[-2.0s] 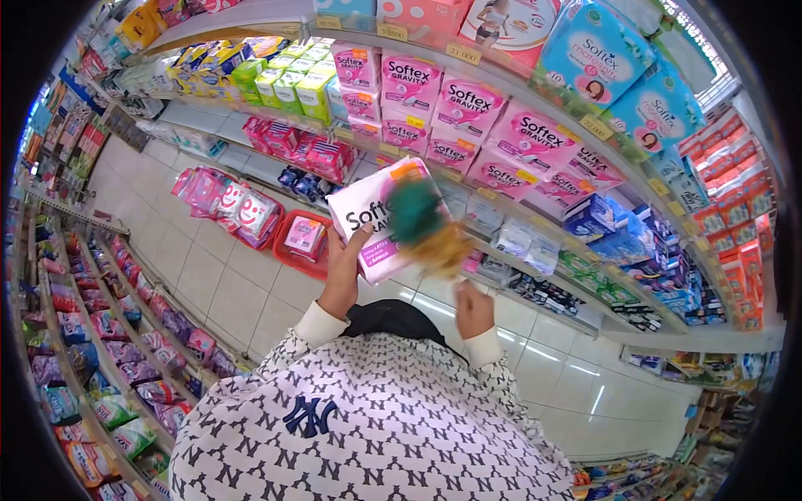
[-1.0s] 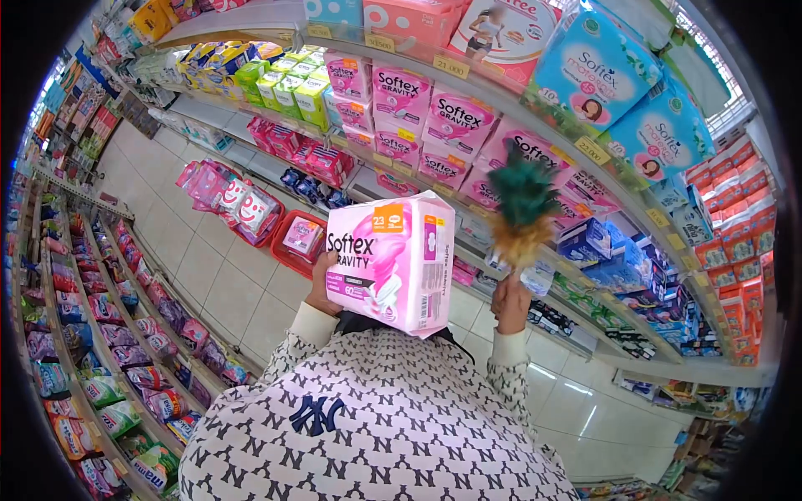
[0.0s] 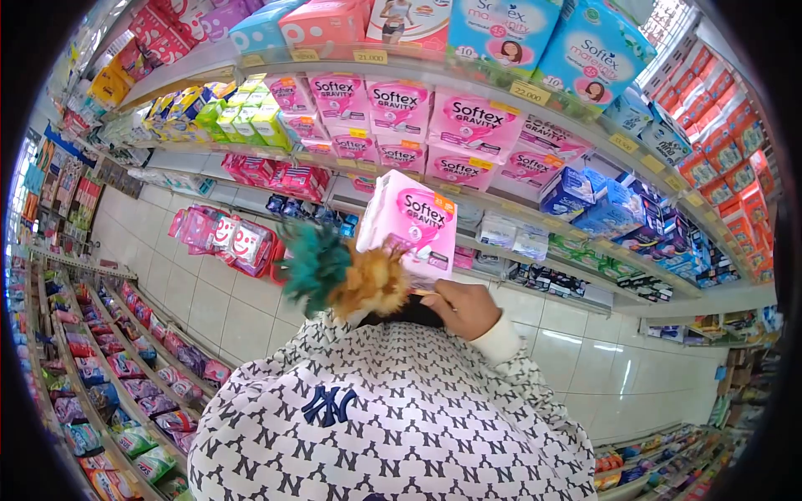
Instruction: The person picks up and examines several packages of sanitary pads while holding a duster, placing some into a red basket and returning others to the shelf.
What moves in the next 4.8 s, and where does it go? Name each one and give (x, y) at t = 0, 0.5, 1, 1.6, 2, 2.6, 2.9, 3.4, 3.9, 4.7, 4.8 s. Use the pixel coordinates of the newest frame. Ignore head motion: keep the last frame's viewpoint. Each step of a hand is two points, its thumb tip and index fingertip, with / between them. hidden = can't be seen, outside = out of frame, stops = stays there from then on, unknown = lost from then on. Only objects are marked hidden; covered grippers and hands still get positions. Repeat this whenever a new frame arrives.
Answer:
green and tan feather duster: (348, 276) (396, 290) (529, 198) (408, 293) (452, 230) (464, 188) (353, 283) (490, 186) (418, 212) (612, 212) (628, 218)
pink Softex Gravity pad pack: (410, 230) (402, 246) (449, 263) (396, 275) (398, 271) (366, 258) (368, 238) (404, 251) (395, 220) (523, 209) (541, 197)
left hand: (370, 242)/(401, 233) (389, 242)/(415, 231) (381, 221)/(407, 207) (365, 236)/(392, 228) (366, 237)/(393, 231) (347, 238)/(373, 223) (345, 248)/(363, 232) (379, 239)/(389, 234) (398, 247)/(366, 207) (520, 225)/(509, 175) (524, 219)/(521, 168)
right hand: (427, 304)/(441, 295) (477, 289)/(476, 290) (462, 281)/(454, 273) (498, 291)/(508, 298) (496, 282)/(495, 291) (467, 281)/(465, 283) (447, 305)/(455, 308) (504, 263)/(495, 270) (477, 276)/(474, 281) (539, 241)/(549, 241) (549, 230)/(560, 236)

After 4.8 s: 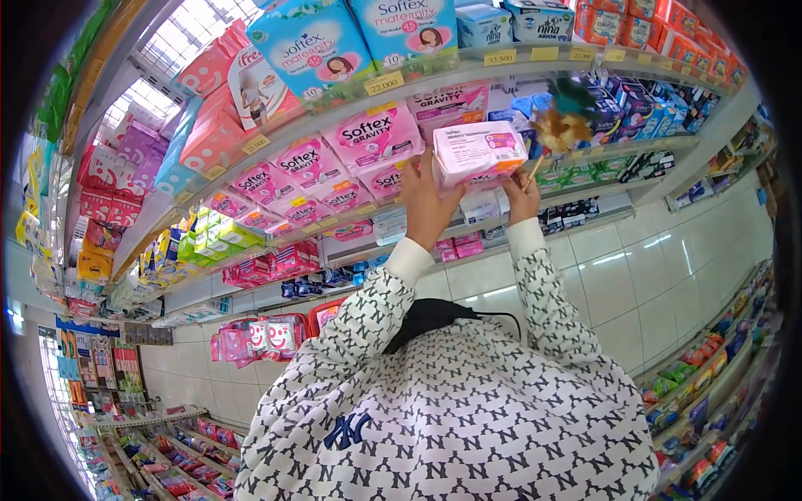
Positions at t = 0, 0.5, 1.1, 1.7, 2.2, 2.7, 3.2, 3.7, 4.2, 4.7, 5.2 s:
green and tan feather duster: (565, 119) (563, 115) (542, 111) (536, 98) (504, 90) (554, 150) (580, 227) (517, 274) (452, 359) (422, 343) (392, 326)
pink Softex Gravity pad pack: (479, 155) (474, 147) (463, 145) (462, 140) (468, 132) (468, 147) (468, 147) (468, 147) hidden hidden hidden
left hand: (462, 188)/(428, 148) (462, 172)/(433, 140) (461, 180)/(463, 151) (464, 167)/(457, 132) (465, 139)/(473, 107) (449, 98)/(468, 74) (465, 117)/(479, 87) (385, 372)/(381, 370) (359, 354)/(342, 356) unknown
right hand: (501, 180)/(515, 179) (495, 157)/(506, 156) (491, 158)/(501, 153) (498, 132)/(501, 146) (506, 116)/(499, 136) (546, 205)/(536, 223) (567, 270)/(548, 280) (518, 309)/(530, 321) (453, 394)/(474, 367) unknown

